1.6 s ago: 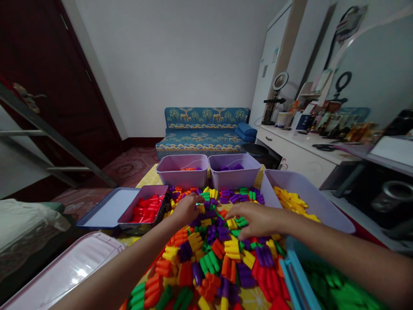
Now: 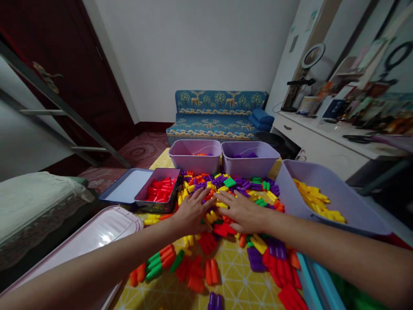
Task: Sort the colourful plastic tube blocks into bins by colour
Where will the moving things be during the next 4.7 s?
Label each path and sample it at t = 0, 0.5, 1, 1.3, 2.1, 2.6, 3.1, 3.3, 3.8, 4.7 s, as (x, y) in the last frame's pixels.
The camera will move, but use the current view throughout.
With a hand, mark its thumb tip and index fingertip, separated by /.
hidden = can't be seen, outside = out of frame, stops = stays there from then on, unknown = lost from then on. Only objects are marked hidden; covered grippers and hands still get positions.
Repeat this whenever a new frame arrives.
orange tube block: hidden hidden hidden hidden (205, 198) (205, 199) (207, 195) (206, 197) (200, 150) (201, 154)
left hand: (209, 231)/(216, 199) (213, 203)/(213, 181) (211, 195)/(210, 195) (202, 196)/(209, 196) (205, 192)/(210, 189) (205, 189)/(209, 189) (208, 194)/(209, 189) (212, 196)/(215, 193) (198, 147)/(199, 145) (204, 164)/(209, 164)
right hand: (232, 226)/(220, 214) (236, 212)/(229, 190) (239, 196)/(235, 193) (241, 196)/(234, 193) (231, 199)/(225, 195) (224, 203)/(224, 202) (229, 202)/(223, 195) (228, 200)/(220, 191) (229, 183)/(222, 180) (237, 152)/(241, 147)

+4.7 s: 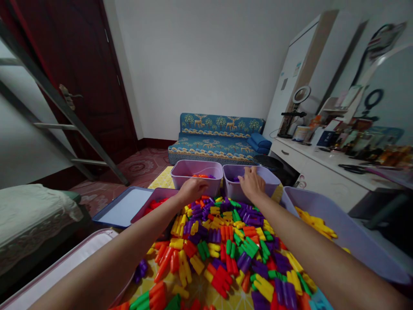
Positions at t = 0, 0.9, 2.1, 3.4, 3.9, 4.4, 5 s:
yellow tube block: hidden hidden hidden hidden hidden (219, 224) (261, 190)
left hand: (206, 187)/(210, 187) (215, 226)/(224, 207) (215, 236)/(215, 225) (222, 209)/(224, 208) (209, 206)/(211, 200) (202, 218)/(204, 212) (195, 185)/(199, 180)

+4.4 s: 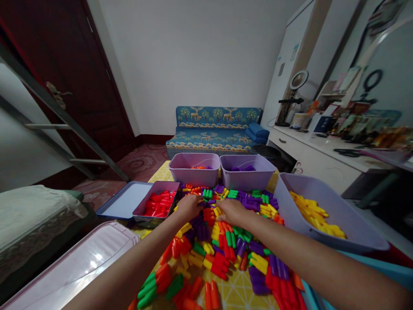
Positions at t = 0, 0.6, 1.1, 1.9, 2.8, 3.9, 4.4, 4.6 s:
yellow tube block: (217, 212) (257, 178) (305, 210) hidden hidden hidden hidden hidden
orange tube block: hidden hidden hidden hidden (213, 213) (213, 214) (206, 177) (203, 164)
left hand: (201, 208)/(203, 202) (193, 177)/(196, 172) (193, 169)/(189, 169) (193, 223)/(203, 212) (206, 218)/(217, 207) (216, 219)/(217, 211) (208, 204)/(210, 203) (202, 167)/(202, 166)
right hand: (218, 221)/(216, 208) (258, 179)/(261, 179) (299, 198)/(305, 204) (249, 231)/(239, 210) (225, 221)/(220, 210) (227, 218)/(226, 217) (230, 218)/(226, 217) (231, 218)/(226, 217)

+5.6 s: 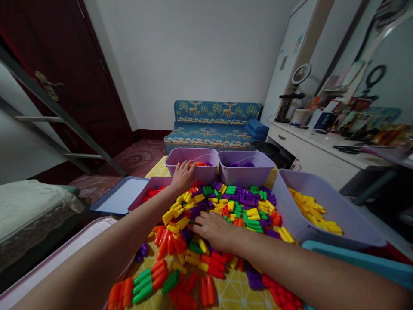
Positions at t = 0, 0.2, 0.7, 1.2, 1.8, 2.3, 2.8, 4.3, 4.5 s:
green tube block: hidden hidden hidden hidden (220, 208) (251, 208) (353, 278) hidden hidden
left hand: (195, 179)/(197, 163) (194, 181)/(197, 164) (194, 183)/(197, 163) (206, 201)/(212, 188) (207, 215)/(213, 205) (206, 218)/(212, 210) (207, 219)/(217, 207) (203, 212)/(216, 196) (204, 212)/(217, 196)
right hand: (203, 233)/(193, 229) (208, 219)/(206, 219) (224, 171)/(228, 168) (227, 203)/(214, 191) (226, 216)/(216, 208) (252, 212)/(243, 205) (348, 275)/(339, 271) (338, 289)/(313, 273) (339, 291)/(315, 281)

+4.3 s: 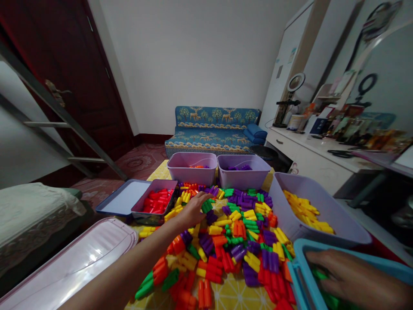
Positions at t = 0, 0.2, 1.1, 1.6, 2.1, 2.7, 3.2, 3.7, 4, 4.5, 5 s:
green tube block: (207, 206) (208, 206) (216, 197) (320, 225) hidden hidden hidden hidden hidden hidden hidden
left hand: (202, 214)/(214, 198) (203, 214)/(215, 198) (212, 203)/(224, 190) (329, 245)/(335, 220) (336, 278)/(341, 269) (186, 267)/(190, 237) (208, 240)/(209, 210) (192, 226)/(192, 208) (206, 227)/(209, 200) (198, 221)/(204, 212) (195, 216)/(203, 209)

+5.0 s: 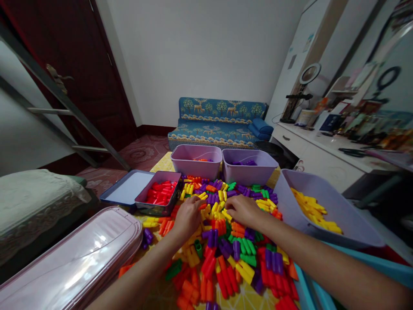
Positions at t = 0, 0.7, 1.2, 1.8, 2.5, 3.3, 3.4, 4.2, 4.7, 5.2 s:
orange tube block: (203, 206) (213, 202) (204, 151) hidden hidden hidden hidden hidden hidden hidden
left hand: (199, 209)/(207, 203) (210, 206)/(214, 193) (201, 152)/(205, 150) (214, 176)/(215, 164) (214, 194)/(218, 191) (214, 154)/(216, 154) (210, 154)/(211, 151) (211, 201)/(219, 187) (212, 201)/(215, 194) (212, 200)/(215, 194)
right hand: (231, 210)/(227, 210) (239, 235)/(236, 224) (240, 239)/(235, 223) (233, 197)/(228, 193) (247, 163)/(244, 159) (249, 164)/(247, 156) (239, 171)/(234, 167) (229, 201)/(222, 197) (230, 200)/(229, 200) (227, 197)/(226, 194)

